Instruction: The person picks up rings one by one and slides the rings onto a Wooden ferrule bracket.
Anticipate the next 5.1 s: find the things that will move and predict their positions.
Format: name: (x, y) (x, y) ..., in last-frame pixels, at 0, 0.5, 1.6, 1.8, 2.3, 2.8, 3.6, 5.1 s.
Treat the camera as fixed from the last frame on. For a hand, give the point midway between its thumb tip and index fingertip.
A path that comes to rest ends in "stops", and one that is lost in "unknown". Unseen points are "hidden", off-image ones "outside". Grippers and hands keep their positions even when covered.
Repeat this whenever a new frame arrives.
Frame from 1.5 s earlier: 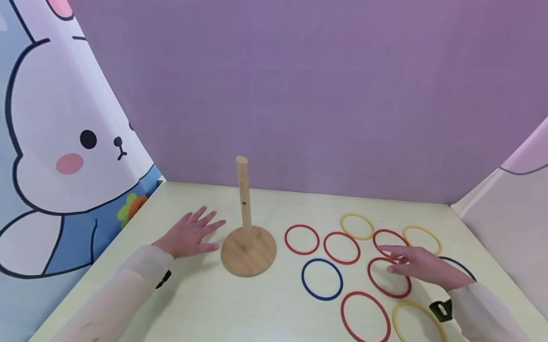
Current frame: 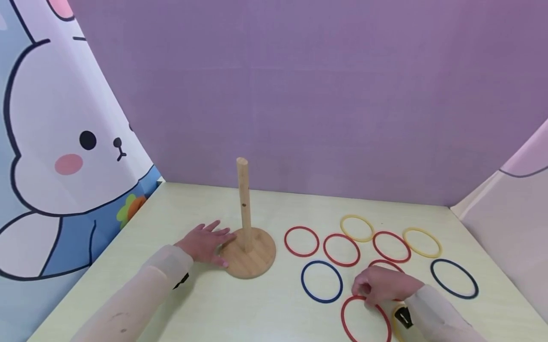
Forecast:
red plastic ring: (366, 322) (366, 320) (352, 302) (351, 300) (344, 278) (340, 259) (328, 227) (314, 175)
right hand: (359, 304) (358, 301) (354, 285) (354, 283) (352, 264) (350, 246) (344, 220) (332, 171)

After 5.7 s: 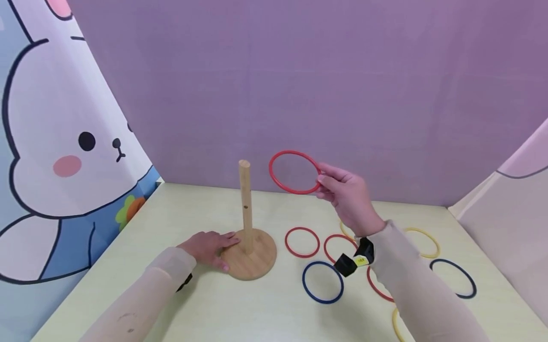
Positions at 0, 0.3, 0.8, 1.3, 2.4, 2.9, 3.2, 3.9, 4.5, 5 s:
red plastic ring: (295, 172) (287, 167) (268, 166) (255, 171) (252, 195) (254, 214) (256, 223) (257, 242) (257, 246) (253, 251)
right hand: (316, 170) (308, 166) (291, 165) (276, 170) (270, 192) (271, 210) (272, 220) (272, 238) (271, 242) (266, 244)

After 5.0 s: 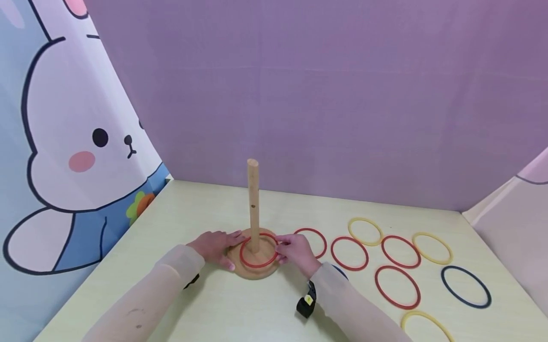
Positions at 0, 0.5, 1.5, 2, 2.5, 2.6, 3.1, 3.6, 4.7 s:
right hand: (273, 244) (272, 245) (271, 247) (272, 248) (293, 252) (298, 254) (324, 268) (361, 286) (413, 316)

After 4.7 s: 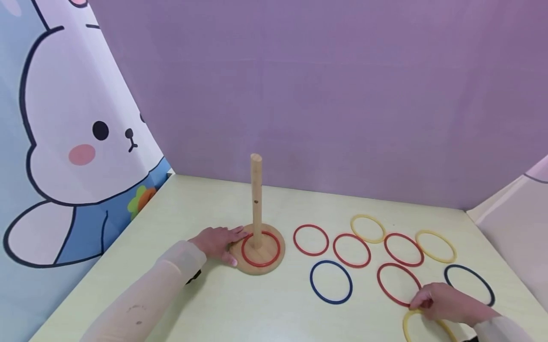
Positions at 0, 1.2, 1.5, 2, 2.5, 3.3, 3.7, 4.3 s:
yellow plastic ring: (430, 331) (406, 328) (388, 323) (362, 309) (344, 275) (323, 222) (315, 196) (305, 172)
right hand: (416, 315) (407, 313) (394, 309) (368, 291) (356, 263) (340, 214) (333, 193) (325, 170)

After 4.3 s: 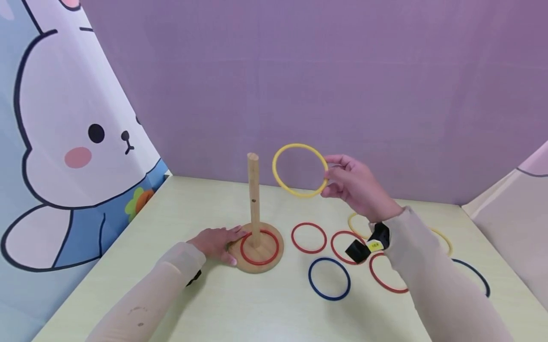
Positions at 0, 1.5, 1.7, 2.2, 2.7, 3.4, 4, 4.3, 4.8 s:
yellow plastic ring: (301, 170) (259, 166) (260, 169) (260, 188) (262, 208) (260, 227) (261, 238) (260, 241) (259, 243)
right hand: (320, 168) (279, 162) (280, 166) (279, 183) (280, 204) (276, 224) (276, 234) (275, 237) (273, 238)

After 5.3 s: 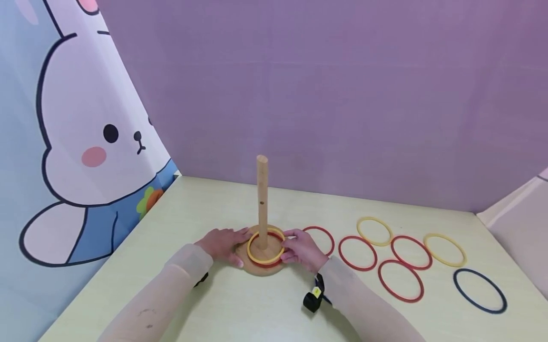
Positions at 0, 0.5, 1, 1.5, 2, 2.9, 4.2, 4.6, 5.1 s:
right hand: (279, 240) (280, 239) (280, 239) (279, 240) (294, 241) (340, 270) (339, 278) (339, 277) (340, 264)

